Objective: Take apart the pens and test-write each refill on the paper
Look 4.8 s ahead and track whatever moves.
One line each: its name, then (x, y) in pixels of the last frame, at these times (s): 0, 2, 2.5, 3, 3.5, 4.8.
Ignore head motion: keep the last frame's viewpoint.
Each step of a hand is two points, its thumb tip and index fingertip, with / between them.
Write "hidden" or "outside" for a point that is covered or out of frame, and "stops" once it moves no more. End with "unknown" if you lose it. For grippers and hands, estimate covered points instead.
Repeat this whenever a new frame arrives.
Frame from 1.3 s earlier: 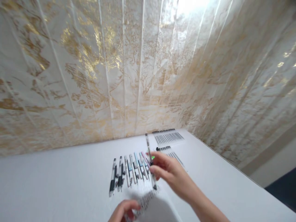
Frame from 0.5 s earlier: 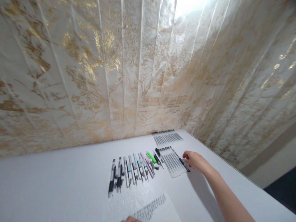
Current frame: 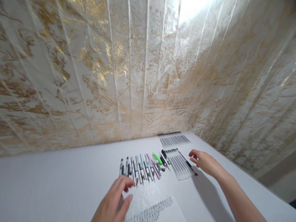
clear pen with black grip: (121, 168) (145, 186) (158, 181) (156, 181) (158, 181) (146, 203)
left hand: (131, 192)/(134, 188) outside (121, 186)/(124, 181) (119, 197)/(121, 196) (124, 206)/(126, 206) outside/(129, 220)
right hand: (193, 157)/(189, 158) (159, 172)/(163, 174) (167, 178)/(163, 179) (168, 176)/(165, 178) (169, 176)/(166, 178) (157, 198)/(155, 198)

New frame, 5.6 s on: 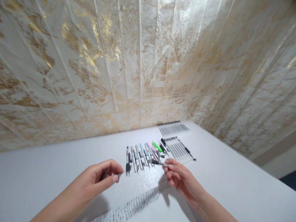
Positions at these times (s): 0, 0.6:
clear pen with black grip: (164, 165) (153, 171)
left hand: (120, 175)/(121, 178) (129, 174)/(129, 174)
right hand: (167, 166)/(166, 164) (165, 171)/(164, 170)

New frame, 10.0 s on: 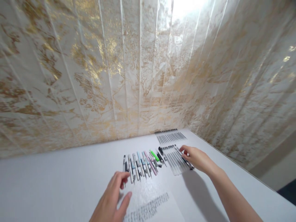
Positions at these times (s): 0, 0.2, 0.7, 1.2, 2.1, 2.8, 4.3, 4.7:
clear pen with black grip: (124, 166) (125, 169) (115, 171) (108, 181) (151, 181) (155, 172) (151, 182) (150, 186)
thin black pen refill: hidden hidden hidden (112, 183) hidden (135, 177) hidden hidden
left hand: (128, 189)/(130, 179) (125, 167)/(128, 161) (111, 177)/(118, 170) (102, 185)/(108, 188) (121, 187)/(122, 190) (123, 175)/(121, 182) (128, 180)/(124, 177) (130, 184)/(126, 182)
right hand: (185, 155)/(180, 153) (172, 165)/(166, 164) (169, 170)/(162, 168) (156, 180)/(147, 179) (161, 178)/(162, 183) (170, 177)/(167, 178) (165, 180)/(162, 182) (164, 184)/(160, 185)

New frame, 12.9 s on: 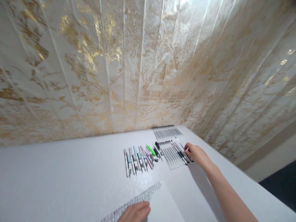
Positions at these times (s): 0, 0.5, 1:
right hand: (186, 152)/(185, 152) (184, 151)/(184, 153) (184, 145)/(181, 146)

